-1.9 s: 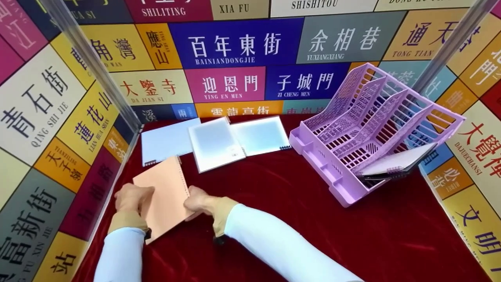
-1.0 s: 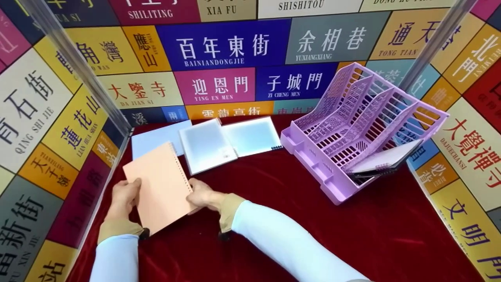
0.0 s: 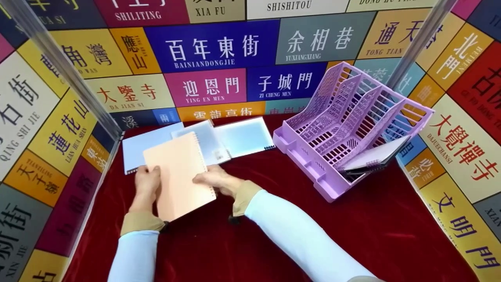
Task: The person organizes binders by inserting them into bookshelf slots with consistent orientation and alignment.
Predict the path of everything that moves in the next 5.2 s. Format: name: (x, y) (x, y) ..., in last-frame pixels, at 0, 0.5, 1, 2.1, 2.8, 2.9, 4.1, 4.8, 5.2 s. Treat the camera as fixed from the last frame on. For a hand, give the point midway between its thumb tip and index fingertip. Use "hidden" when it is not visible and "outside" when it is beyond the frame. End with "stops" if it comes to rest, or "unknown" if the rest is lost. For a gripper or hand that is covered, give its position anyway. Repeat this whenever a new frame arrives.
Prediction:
peach spiral notebook: (179, 176) (201, 173) (224, 169) (257, 156) (294, 140) (299, 138) (358, 124) (368, 121) (367, 122)
left hand: (161, 164) (184, 155) (208, 149) (230, 153) (213, 162) (212, 162) (211, 166) stops
right hand: (199, 177) (215, 171) (234, 161) (270, 153) (309, 146) (313, 145) (365, 134) (369, 127) (369, 120)

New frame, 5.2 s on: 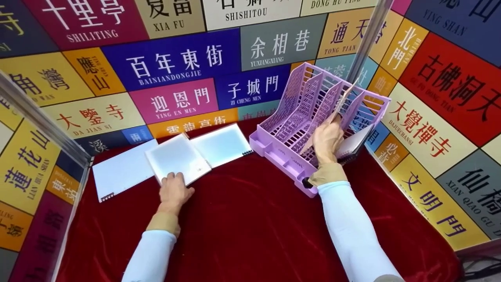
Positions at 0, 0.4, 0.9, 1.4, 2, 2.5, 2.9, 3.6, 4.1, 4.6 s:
peach spiral notebook: (333, 116) (335, 119) (336, 118) (333, 121) (330, 126) (329, 127) (330, 127) (328, 128) (327, 134) (317, 143)
left hand: (193, 180) (193, 180) (193, 181) (195, 173) (197, 173) (196, 173) (195, 174) (195, 174) (192, 170) (189, 168)
right hand: (335, 114) (338, 113) (339, 117) (328, 126) (317, 132) (310, 134) (308, 134) (310, 136) (305, 141) (285, 145)

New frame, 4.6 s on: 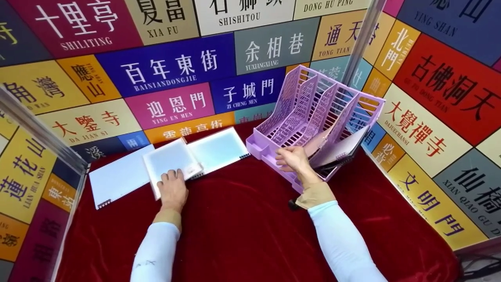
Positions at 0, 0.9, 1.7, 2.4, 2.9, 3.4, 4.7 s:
translucent white-blue binder notebook: (172, 165) (168, 166) (178, 169) (190, 172) (200, 175) (210, 174) (241, 165)
left hand: (186, 173) (175, 172) (181, 168) (191, 172) (203, 175) (212, 176) (229, 181)
right hand: (281, 148) (259, 152) (244, 158) (234, 160) (228, 160) (234, 154) (256, 149)

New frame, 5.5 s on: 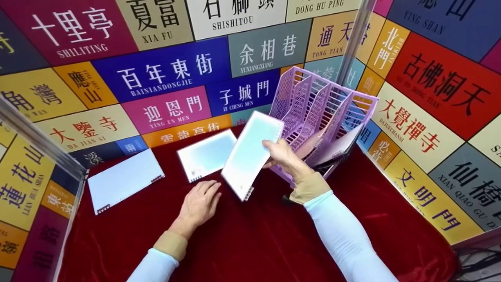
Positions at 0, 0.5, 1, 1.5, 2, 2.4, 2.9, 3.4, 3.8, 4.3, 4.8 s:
translucent white-blue binder notebook: (252, 155) (271, 141) (291, 124) (310, 119) (328, 107) (320, 106) (314, 102) (310, 108) (311, 113) (312, 123) (311, 125)
left hand: (226, 184) (219, 188) (217, 190) (218, 191) (220, 190) (225, 187) (233, 178) (244, 157) (244, 149) (248, 140) (252, 142)
right hand: (265, 139) (283, 130) (301, 119) (321, 107) (333, 98) (327, 95) (316, 101) (311, 107) (316, 110) (316, 121) (298, 138)

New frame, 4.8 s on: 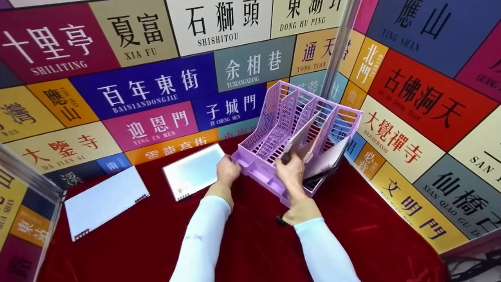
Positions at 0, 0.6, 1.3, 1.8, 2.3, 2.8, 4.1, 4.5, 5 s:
translucent white-blue binder notebook: (299, 139) (307, 149) stops
left hand: (240, 156) (239, 154) (242, 155) (246, 160) (229, 165) (204, 180) (207, 185) (205, 182) (211, 177)
right hand: (286, 152) (320, 179) (319, 180) (328, 176) stops

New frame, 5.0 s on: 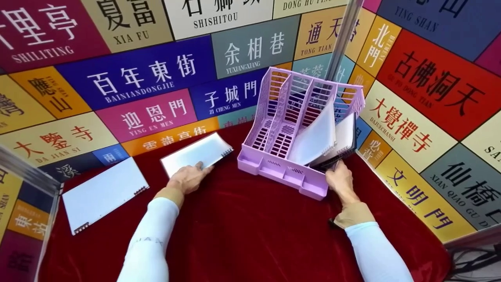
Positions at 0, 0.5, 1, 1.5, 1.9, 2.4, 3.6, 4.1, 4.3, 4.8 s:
translucent white-blue binder notebook: (196, 157) (196, 157) (192, 154) (197, 130) (219, 116) (252, 108) (287, 105) (296, 101) (297, 106) (297, 117)
left hand: (212, 168) (211, 163) (198, 163) (196, 147) (218, 135) (247, 127) (286, 118) (289, 117) (292, 119) (287, 135)

